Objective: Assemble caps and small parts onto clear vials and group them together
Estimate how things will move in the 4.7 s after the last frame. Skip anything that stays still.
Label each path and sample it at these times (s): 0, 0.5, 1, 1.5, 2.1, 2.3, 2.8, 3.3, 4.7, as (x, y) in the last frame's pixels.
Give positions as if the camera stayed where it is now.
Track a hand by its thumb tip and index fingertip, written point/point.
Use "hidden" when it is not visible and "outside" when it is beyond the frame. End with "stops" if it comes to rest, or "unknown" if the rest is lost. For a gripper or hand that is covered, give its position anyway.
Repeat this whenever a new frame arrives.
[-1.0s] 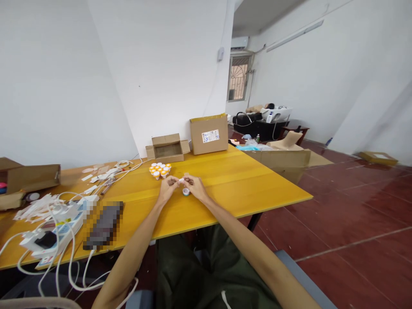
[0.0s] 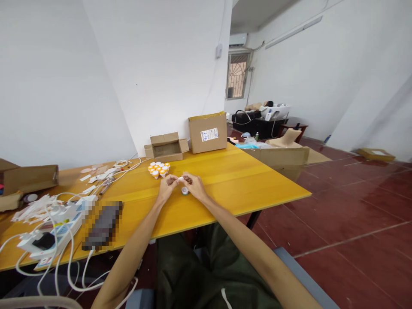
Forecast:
left hand: (181, 181)/(177, 181) (180, 180)/(177, 181) (180, 180)/(177, 181) (181, 181)/(178, 181) (183, 183)/(180, 179) (189, 192)/(186, 183) (187, 191)/(184, 184) (187, 191)/(183, 184) (187, 192)/(184, 188)
right hand: (180, 181)/(178, 181) (179, 180)/(177, 181) (179, 180)/(178, 180) (179, 178)/(178, 180) (181, 176)/(181, 178) (186, 174)/(185, 175) (183, 184)/(180, 184) (181, 185)/(177, 185) (181, 186)/(178, 187)

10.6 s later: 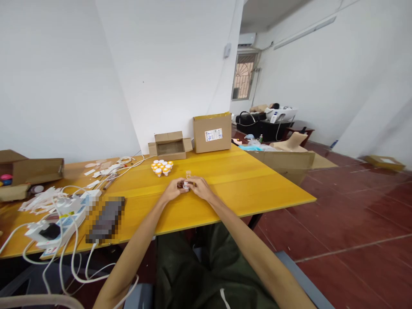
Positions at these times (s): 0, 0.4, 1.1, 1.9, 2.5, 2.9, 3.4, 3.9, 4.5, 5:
left hand: (189, 191)/(188, 187) (189, 191)/(188, 187) (189, 191)/(189, 187) (189, 191)/(189, 185) (187, 188)/(187, 180) (187, 184)/(186, 176) (186, 184)/(185, 178) stops
right hand: (184, 185)/(180, 185) (184, 184)/(180, 186) (184, 185)/(181, 186) (184, 186)/(182, 185) (187, 177)/(185, 181) (184, 180)/(184, 179) stops

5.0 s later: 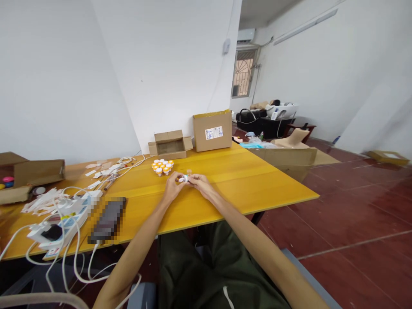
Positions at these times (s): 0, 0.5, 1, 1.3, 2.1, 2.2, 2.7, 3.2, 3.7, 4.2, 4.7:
right hand: (186, 179)/(188, 180) (186, 179)/(188, 180) (186, 179)/(187, 180) (185, 179)/(187, 180) (186, 179)/(188, 180) (186, 178)/(188, 180) (186, 178)/(188, 179) (186, 178)/(188, 179) (186, 178)/(188, 180) (185, 178)/(187, 181) (190, 176)/(184, 166)

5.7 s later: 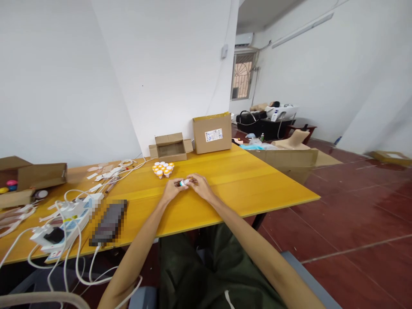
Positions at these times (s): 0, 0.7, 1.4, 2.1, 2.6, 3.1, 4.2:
left hand: (189, 188)/(187, 181) (187, 185)/(186, 179) (187, 183)/(189, 181) (185, 180)/(187, 183) stops

